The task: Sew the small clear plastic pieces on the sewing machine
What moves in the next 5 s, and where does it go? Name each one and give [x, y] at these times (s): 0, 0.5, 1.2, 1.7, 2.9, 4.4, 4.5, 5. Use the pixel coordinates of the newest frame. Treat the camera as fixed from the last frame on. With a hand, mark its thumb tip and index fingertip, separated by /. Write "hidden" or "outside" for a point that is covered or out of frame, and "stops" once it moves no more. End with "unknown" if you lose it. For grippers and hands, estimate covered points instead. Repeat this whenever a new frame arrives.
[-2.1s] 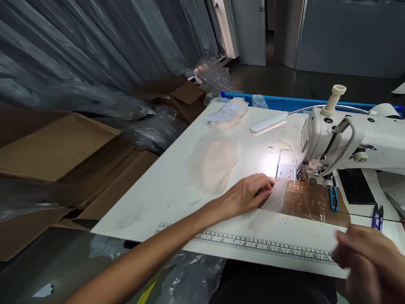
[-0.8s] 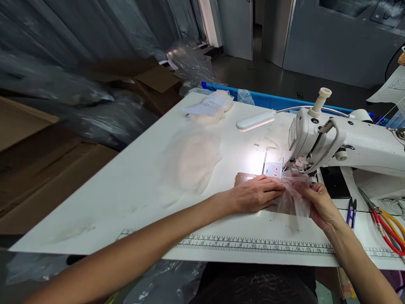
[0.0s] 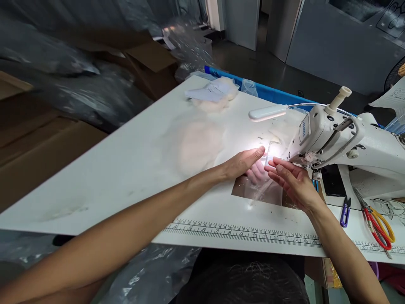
sheer translucent piece: [259, 179] [261, 179] [271, 181] [276, 184] stops
left hand: [270, 149]/[268, 158] [261, 159]/[261, 151] [273, 188]/[280, 170] unknown
right hand: [277, 167]/[272, 163] [276, 203]/[265, 194] [278, 199]/[275, 198] [295, 185]/[287, 187] [286, 188]/[277, 181] [288, 191]/[276, 183] [289, 191]/[275, 183] [290, 194]/[276, 191]

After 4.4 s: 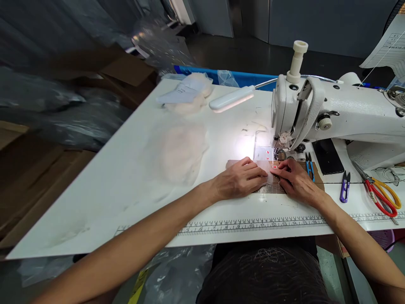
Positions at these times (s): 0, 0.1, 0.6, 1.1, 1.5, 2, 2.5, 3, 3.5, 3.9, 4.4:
sheer translucent piece: [265, 174] [265, 174] [265, 173] [262, 171] [262, 170] [262, 170] [263, 171] [264, 168] [269, 164] stops
left hand: [264, 180]/[266, 182] [264, 180]/[266, 183] [265, 181]/[266, 182] [264, 186]/[263, 173] [263, 180]/[263, 170] [261, 176]/[263, 169] [262, 174]/[267, 164] [264, 176]/[266, 165] [267, 167]/[272, 159] stops
right hand: [280, 177]/[266, 172] [281, 177]/[266, 172] [282, 180]/[267, 179] [279, 181]/[267, 180] [280, 181]/[267, 181] [280, 181]/[267, 181] [280, 180]/[267, 181] [280, 181]/[267, 180] [283, 178]/[269, 173] stops

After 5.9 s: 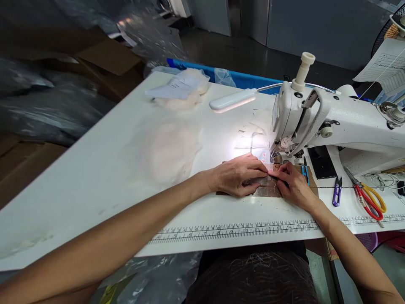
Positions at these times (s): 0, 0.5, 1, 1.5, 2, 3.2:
sheer translucent piece: [265, 168] [264, 167] [264, 167] [262, 160] [260, 157] [256, 148]
left hand: [259, 180]/[266, 181] [264, 176]/[264, 180] [261, 179]/[264, 181] [259, 179]/[263, 180] [259, 179]/[265, 174] [262, 176]/[264, 164]
right hand: [279, 179]/[267, 173] [278, 179]/[267, 174] [279, 179]/[267, 173] [279, 180]/[267, 173] [278, 176]/[268, 167] [281, 166]/[278, 171]

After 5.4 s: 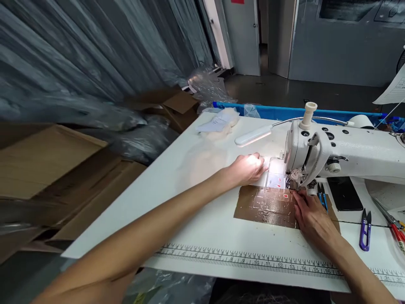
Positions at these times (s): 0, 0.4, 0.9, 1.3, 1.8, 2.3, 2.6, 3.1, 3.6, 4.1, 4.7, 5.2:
sheer translucent piece: [258, 169] [221, 176] hidden hidden hidden hidden hidden hidden hidden hidden hidden hidden
sheer translucent piece: hidden hidden [204, 177] [203, 185] [269, 209] [276, 207] [281, 249] [269, 199] [266, 198] [274, 204] stops
left hand: [263, 167]/[261, 168] [247, 171]/[256, 162] [204, 189]/[205, 179] [206, 189]/[212, 192] [259, 214]/[267, 204] [264, 196]/[264, 198] [286, 234]/[276, 230] [254, 175]/[257, 170] [278, 166]/[276, 171] [276, 235]/[282, 202] [281, 195]/[282, 199] [279, 192]/[272, 195]

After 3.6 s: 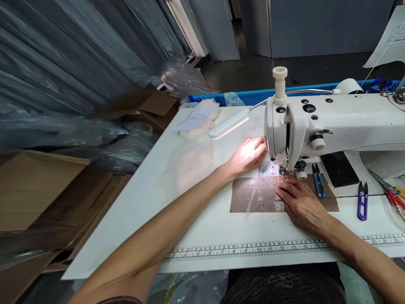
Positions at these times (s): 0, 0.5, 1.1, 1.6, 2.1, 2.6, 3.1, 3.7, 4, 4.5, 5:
sheer translucent piece: [261, 187] [269, 192] [271, 192] [270, 195] [265, 193] [265, 192] [259, 184] [270, 181] stops
left hand: [268, 153]/[268, 158] [274, 221]/[277, 188] [275, 182]/[277, 185] [272, 179]/[266, 183] [264, 180]/[264, 185] [262, 176]/[260, 180] [271, 161]/[269, 164] [267, 186]/[265, 190] [268, 189]/[266, 191] [269, 191]/[271, 194] [269, 196]/[267, 198]
right hand: [287, 200]/[271, 192] [289, 196]/[274, 188] [295, 186]/[283, 181] [277, 201]/[272, 182] [271, 196]/[274, 187] [277, 193]/[280, 203] [281, 185]/[278, 182] [287, 187]/[275, 181] [289, 192]/[279, 190] [287, 200]/[275, 194] [287, 186]/[276, 178]

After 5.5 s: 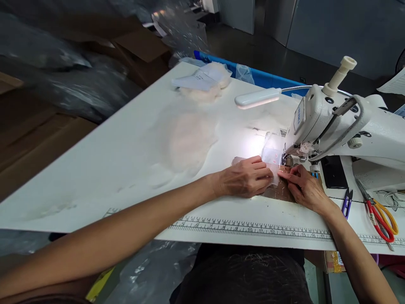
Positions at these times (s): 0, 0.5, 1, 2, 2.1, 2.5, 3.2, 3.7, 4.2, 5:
left hand: [270, 182]/[267, 185] [271, 182]/[271, 184] [273, 183]/[274, 184] [273, 182]/[273, 174] [273, 182]/[272, 175] [275, 184]/[275, 169] [276, 171]/[280, 163] [275, 171]/[280, 164] [276, 172]/[279, 163] [273, 175]/[274, 176]
right hand: [290, 183]/[276, 174] [288, 183]/[274, 174] [289, 183]/[276, 174] [286, 188]/[273, 182] [286, 188]/[273, 182] [286, 188]/[273, 182] [287, 185]/[275, 175] stops

